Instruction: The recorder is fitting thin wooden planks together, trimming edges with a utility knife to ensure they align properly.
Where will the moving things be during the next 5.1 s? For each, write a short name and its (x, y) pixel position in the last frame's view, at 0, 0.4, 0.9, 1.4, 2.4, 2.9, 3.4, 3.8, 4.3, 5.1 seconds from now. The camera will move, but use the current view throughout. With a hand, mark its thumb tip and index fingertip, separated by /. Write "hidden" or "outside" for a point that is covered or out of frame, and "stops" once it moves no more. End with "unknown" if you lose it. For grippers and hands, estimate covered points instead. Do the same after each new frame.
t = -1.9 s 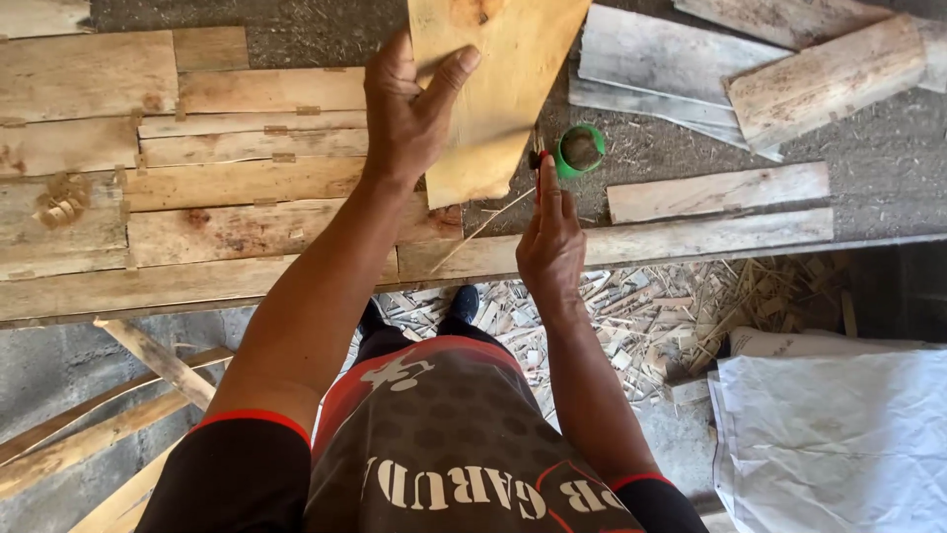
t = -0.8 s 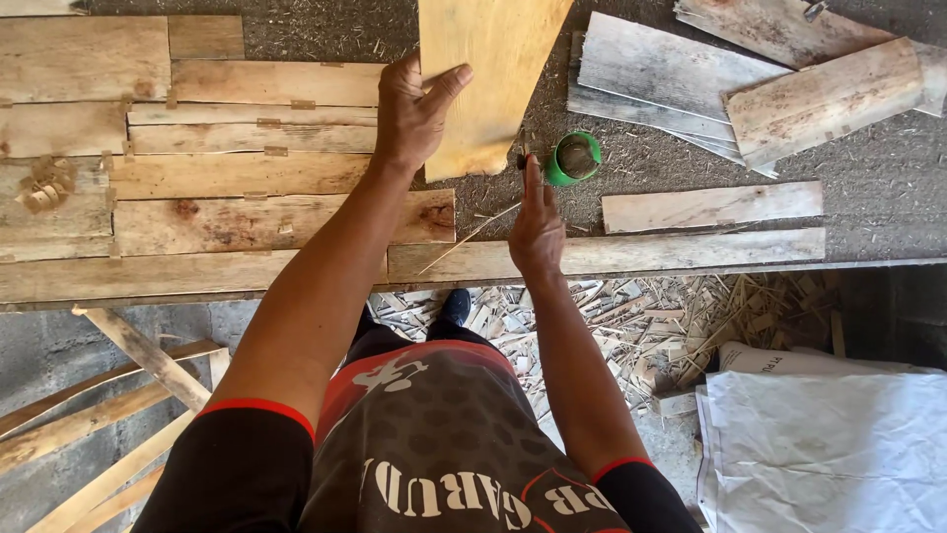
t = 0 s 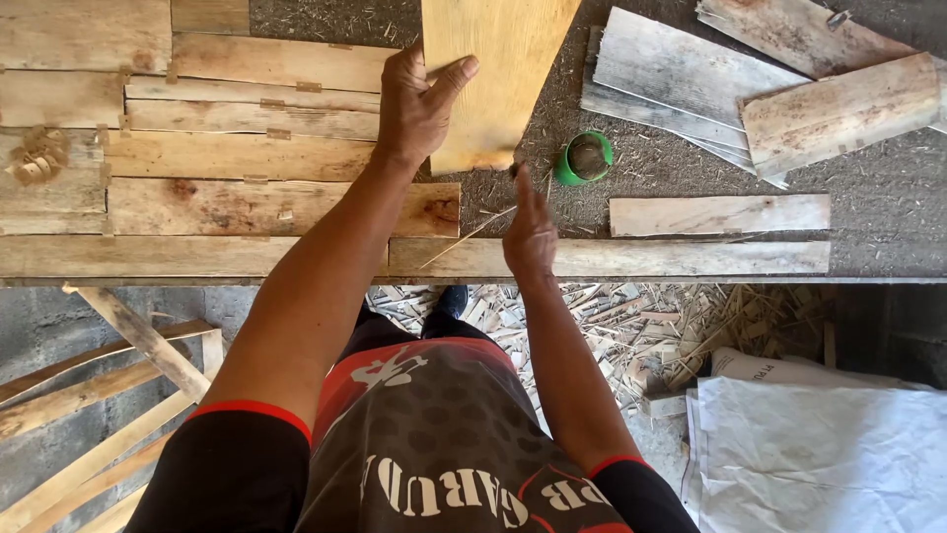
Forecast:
red utility knife: (519, 173) (515, 180) (535, 170) (515, 186) (527, 175) (519, 194) (534, 187) (545, 170) (516, 196) (519, 207)
left hand: (475, 66)/(472, 67) (473, 64)/(471, 62) (473, 66)/(473, 58) (471, 65)/(470, 60) (474, 63)/(471, 65) (473, 66)/(474, 55) (470, 63)/(456, 81) (474, 67)/(473, 56) (468, 58)/(465, 70) (473, 72)/(471, 73)
right hand: (531, 216)/(530, 171) (527, 213)/(524, 171) (539, 208)/(546, 169) (525, 225)/(524, 180) (533, 211)/(533, 173) (526, 217)/(526, 180) (533, 214)/(545, 172) (544, 202)/(558, 165) (518, 225)/(526, 184) (521, 238)/(529, 192)

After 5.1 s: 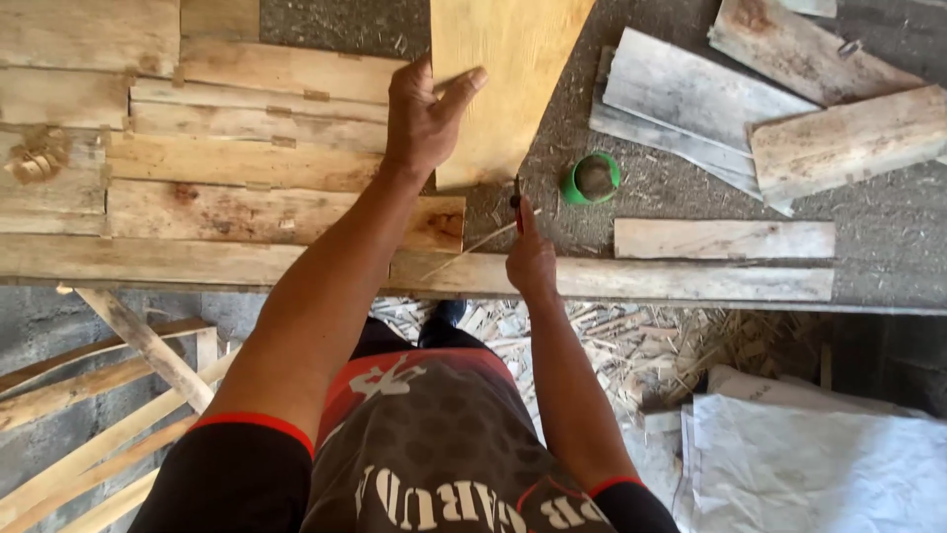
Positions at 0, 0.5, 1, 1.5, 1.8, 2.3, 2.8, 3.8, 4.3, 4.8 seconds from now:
wide yellowish wooden plank: (503, 62) (497, 59) (504, 54) (503, 48) (499, 46) (501, 44) (458, 40) (153, 111) (121, 147) (134, 165)
red utility knife: (519, 209) (528, 195) (520, 207) (520, 205) (512, 203) (518, 202) (551, 216) (608, 202) stops
thin wood sliver: (473, 246) (473, 246) (473, 246) (473, 246) (473, 246) (473, 246) (473, 246) (473, 246) (471, 225) hidden
left hand: (479, 73)/(477, 74) (477, 65)/(477, 63) (483, 68)/(482, 52) (480, 65)/(478, 60) (476, 63)/(473, 59) (477, 59)/(473, 62) (444, 47)/(440, 45) (191, 151)/(168, 144) (170, 184)/(147, 176) (175, 206)/(158, 202)
right hand: (520, 240)/(529, 194) (528, 220)/(540, 182) (519, 233)/(529, 195) (522, 225)/(527, 186) (518, 235)/(522, 191) (522, 226)/(525, 186) (563, 238)/(566, 222) (488, 231)/(492, 200) (511, 219)/(507, 217) (574, 201)/(649, 157)

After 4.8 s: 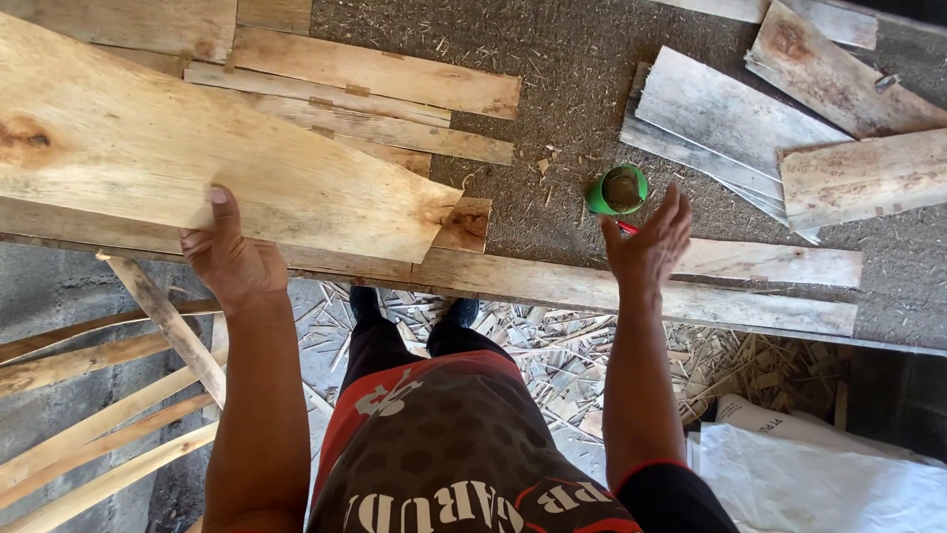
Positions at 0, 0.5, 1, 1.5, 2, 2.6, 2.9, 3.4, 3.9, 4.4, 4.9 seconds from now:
wide yellowish wooden plank: (185, 155) (179, 183) (178, 183) (178, 176) (183, 174) (194, 170) (196, 165) (233, 142) (282, 151) (300, 166) (228, 168)
green plastic cup: (617, 190) (652, 182) (645, 185) stops
left hand: (219, 198)/(203, 193) (208, 221)/(193, 207) (204, 220)/(184, 207) (209, 212)/(189, 194) (205, 210)/(188, 200) (222, 207)/(204, 201) (225, 196)/(209, 193) (269, 183)/(250, 165) (315, 186)/(297, 168) (322, 198)/(310, 189) (244, 196)/(237, 192)
right hand: (598, 221)/(678, 183) (632, 190)/(694, 156) (595, 218)/(597, 226) (528, 159)/(566, 129) (530, 211)/(531, 206) (527, 207)/(556, 174) (548, 232)/(531, 213) (553, 280)/(547, 280) (549, 236)/(546, 235) (578, 246)/(574, 249) (559, 269)/(563, 262)

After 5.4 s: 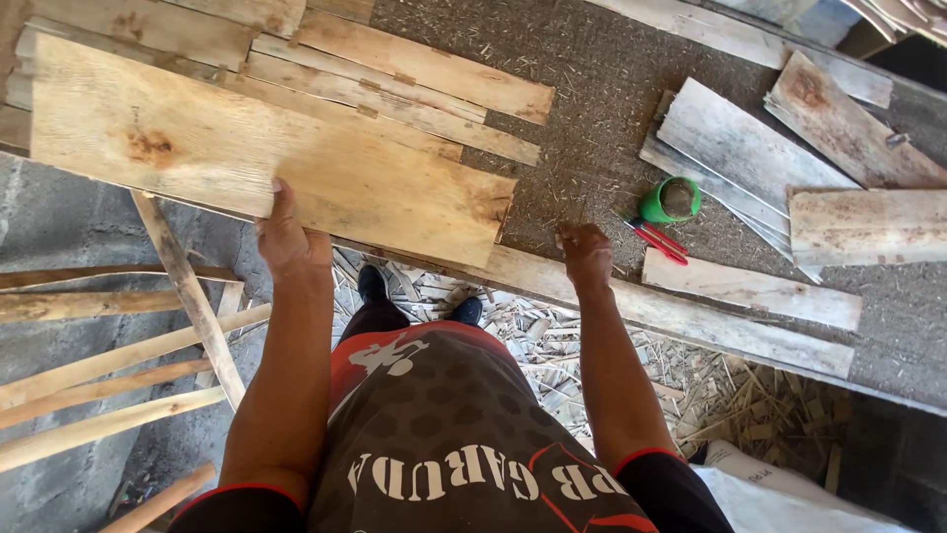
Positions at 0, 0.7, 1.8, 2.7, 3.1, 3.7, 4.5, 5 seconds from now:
wide yellowish wooden plank: (271, 157) (302, 156) (299, 143) (231, 227) (236, 202) (316, 114) (399, 52) (445, 41)
red utility knife: (657, 240) (657, 240) (657, 240) (632, 250) (623, 245) (555, 214) (594, 105) (606, 53)
left hand: (278, 182)/(269, 176) (306, 188)/(295, 174) (306, 174)/(294, 158) (239, 197)/(246, 200) (255, 157)/(269, 155) (320, 80)/(345, 62) (326, 51)/(332, 56) (286, 27)/(285, 19)
right hand: (563, 236)/(561, 232) (555, 241)/(554, 243) (567, 276)/(561, 282) (642, 265)/(649, 258) (640, 260)/(641, 253) (531, 224)/(521, 216) (566, 125)/(570, 126) (582, 76)/(588, 77)

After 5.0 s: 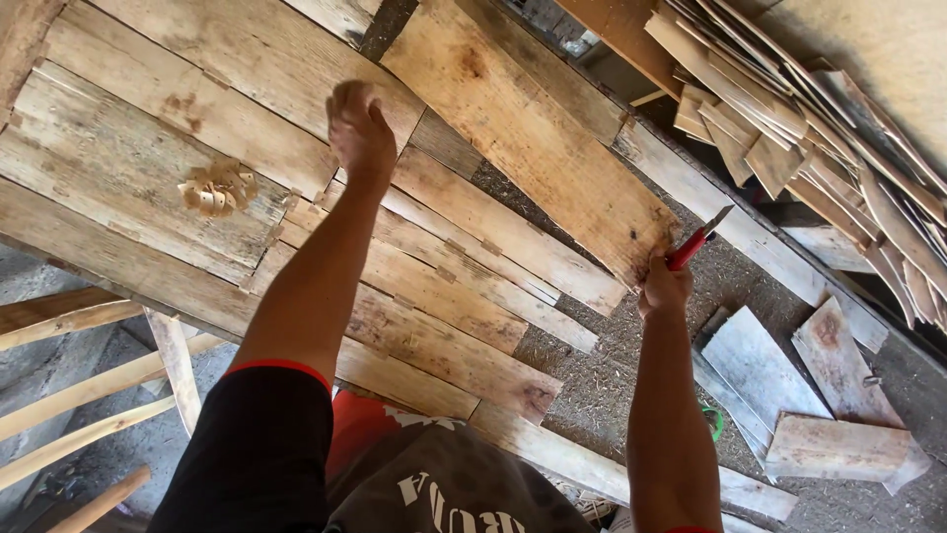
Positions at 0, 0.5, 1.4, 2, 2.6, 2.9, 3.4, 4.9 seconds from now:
wide yellowish wooden plank: (530, 136) (517, 128) (517, 131) (514, 131) (512, 134) (509, 132) (508, 128) (515, 120)
red utility knife: (691, 244) (691, 218) (666, 209) (664, 208) (660, 209) (661, 210) (671, 208) (679, 207)
left hand: (370, 97)/(372, 87) (368, 85)/(366, 54) (377, 88)/(383, 72) (377, 88)/(382, 73) (378, 91)/(380, 73) (377, 98)/(383, 76) (375, 88)/(382, 82) (380, 95)/(401, 84)
right hand: (657, 246)/(662, 251) (658, 224)/(664, 227) (640, 224)/(659, 214) (642, 224)/(652, 215) (638, 228)/(650, 217) (641, 228)/(650, 220) (644, 224)/(653, 218) (649, 223)/(659, 224)

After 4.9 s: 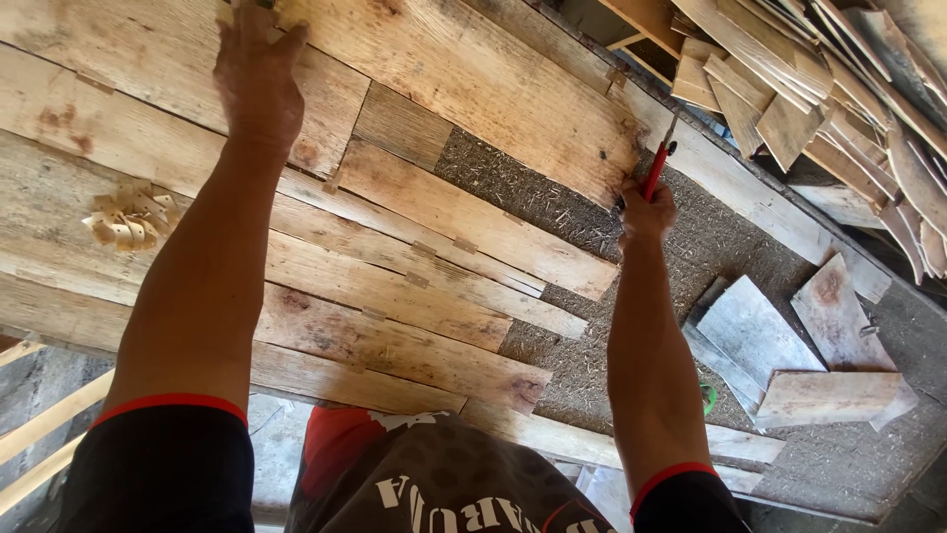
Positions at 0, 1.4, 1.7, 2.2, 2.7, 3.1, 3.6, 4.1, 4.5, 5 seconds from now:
red utility knife: (658, 166) (651, 175) (653, 179) (658, 176) (633, 181) (437, 61) outside outside outside outside
left hand: (281, 52)/(308, 35) (299, 63)/(318, 42) (298, 65)/(320, 37) (301, 64)/(320, 36) (320, 77)/(331, 45) (328, 82)/(332, 53) (336, 76)/(338, 62) (334, 83)/(337, 61) (334, 78)/(339, 59) (335, 75)/(339, 54)
right hand: (624, 182)/(635, 182) (626, 185)/(634, 198) (626, 186)/(632, 198) (628, 183)/(634, 198) (622, 185)/(622, 199) (461, 89)/(455, 59) (441, 18)/outside (437, 19)/outside (438, 16)/outside (441, 9)/outside

